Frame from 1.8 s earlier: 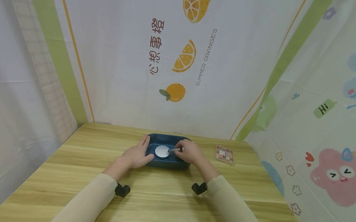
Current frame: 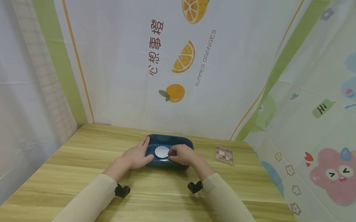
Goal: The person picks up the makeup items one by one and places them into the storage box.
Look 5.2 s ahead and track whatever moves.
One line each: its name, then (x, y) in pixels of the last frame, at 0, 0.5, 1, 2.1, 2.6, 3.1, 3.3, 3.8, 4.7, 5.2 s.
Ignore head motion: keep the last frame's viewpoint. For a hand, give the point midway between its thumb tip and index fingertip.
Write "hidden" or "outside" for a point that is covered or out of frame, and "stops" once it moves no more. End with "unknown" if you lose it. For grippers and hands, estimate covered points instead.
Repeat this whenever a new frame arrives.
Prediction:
right hand: (166, 158) (168, 157) (175, 151) (196, 145) (206, 148) (214, 150) (216, 151) (220, 155) (222, 158) (222, 157)

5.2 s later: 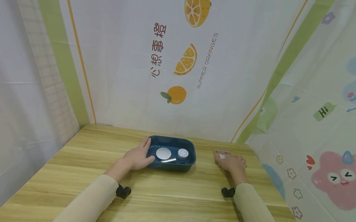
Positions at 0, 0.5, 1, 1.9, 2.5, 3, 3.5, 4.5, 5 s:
pink eyeshadow palette: (224, 157) (222, 155) (215, 151) (201, 143) (192, 144) (186, 148) (181, 149) (172, 152) (170, 153)
right hand: (223, 159) (218, 154) (212, 151) (202, 147) (193, 148) (188, 152) (182, 151) (172, 155) (170, 157)

